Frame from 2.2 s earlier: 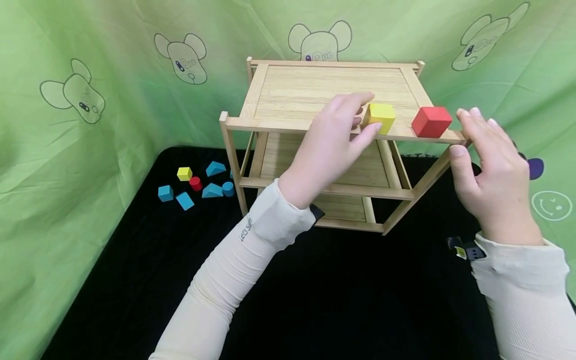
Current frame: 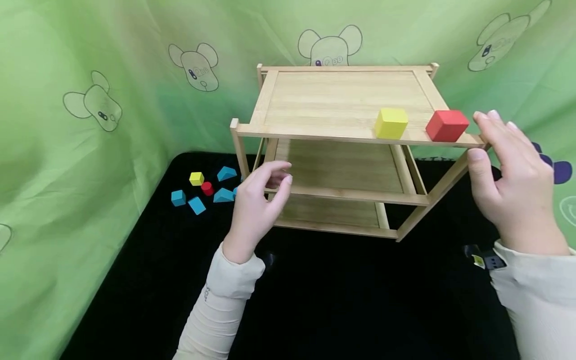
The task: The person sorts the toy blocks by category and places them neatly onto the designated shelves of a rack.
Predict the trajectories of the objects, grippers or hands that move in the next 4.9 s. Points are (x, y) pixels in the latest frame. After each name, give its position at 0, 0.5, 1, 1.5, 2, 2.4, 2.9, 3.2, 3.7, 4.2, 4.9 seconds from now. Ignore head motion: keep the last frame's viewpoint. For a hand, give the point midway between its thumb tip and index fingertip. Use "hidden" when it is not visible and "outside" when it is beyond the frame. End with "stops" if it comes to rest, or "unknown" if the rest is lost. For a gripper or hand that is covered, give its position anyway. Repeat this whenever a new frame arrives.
blue cube block: (178, 198) (178, 198) (178, 198) (178, 198) (178, 198) (178, 198) (177, 198) (178, 198) (178, 197) (178, 196) (180, 183)
left hand: (303, 172) (262, 159) (216, 155) (195, 169) (188, 186) (189, 194) (191, 195) (190, 194) (192, 193) (192, 192) (195, 180)

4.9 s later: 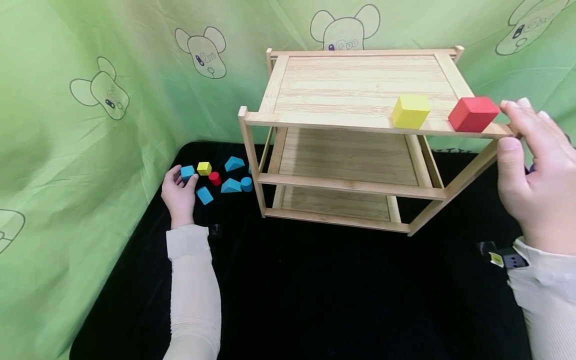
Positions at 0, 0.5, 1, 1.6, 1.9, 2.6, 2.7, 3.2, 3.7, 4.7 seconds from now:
blue cube block: (187, 173) (195, 163) (200, 161) (206, 160) (207, 159) (207, 155) (207, 155) (214, 159) (224, 162) (268, 166)
left hand: (203, 170) (211, 160) (216, 157) (222, 156) (224, 155) (224, 151) (224, 151) (232, 156) (241, 159) (287, 163)

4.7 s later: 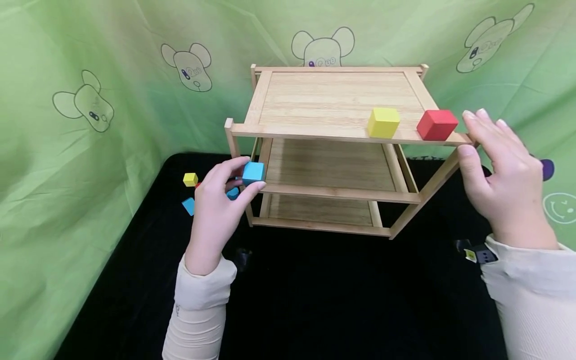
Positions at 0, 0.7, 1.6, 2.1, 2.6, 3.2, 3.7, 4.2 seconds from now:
blue cube block: (254, 174) (274, 159) (293, 129) (307, 111) (318, 110) (332, 112) (335, 117) (335, 119)
left hand: (272, 171) (293, 158) (314, 128) (327, 111) (338, 109) (352, 111) (354, 116) (354, 118)

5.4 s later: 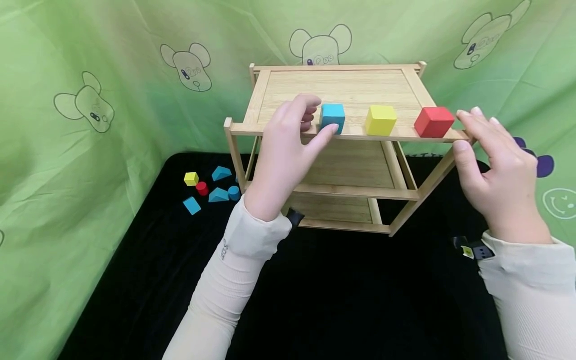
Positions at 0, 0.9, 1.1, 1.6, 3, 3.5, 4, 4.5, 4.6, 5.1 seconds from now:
left hand: (343, 116) (298, 132) (279, 137) (242, 146) (197, 159) (197, 166) (196, 167) (202, 168) (202, 169) (205, 174)

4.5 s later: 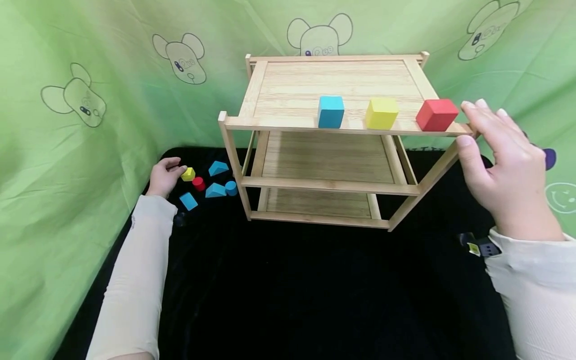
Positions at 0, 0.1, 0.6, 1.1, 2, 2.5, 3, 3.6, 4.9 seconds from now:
yellow cube block: (188, 174) (188, 174) (188, 174) (188, 173) (188, 173) (184, 171) (187, 168) (195, 164) (196, 156)
left hand: (198, 162) (198, 164) (201, 169) (203, 171) (202, 170) (199, 168) (201, 163) (209, 160) (212, 152)

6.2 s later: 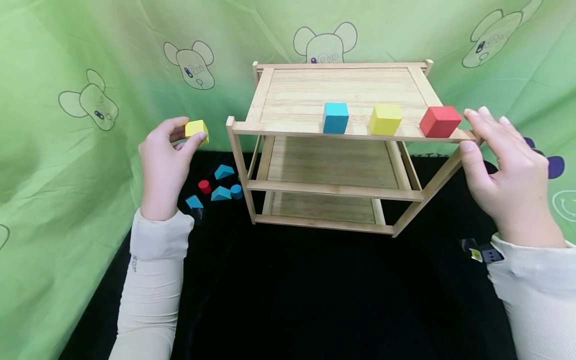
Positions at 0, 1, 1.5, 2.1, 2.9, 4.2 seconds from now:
yellow cube block: (197, 132) (202, 114) (216, 109) (246, 108) (264, 111) (273, 115)
left hand: (214, 125) (220, 108) (233, 103) (265, 104) (284, 104) (292, 111)

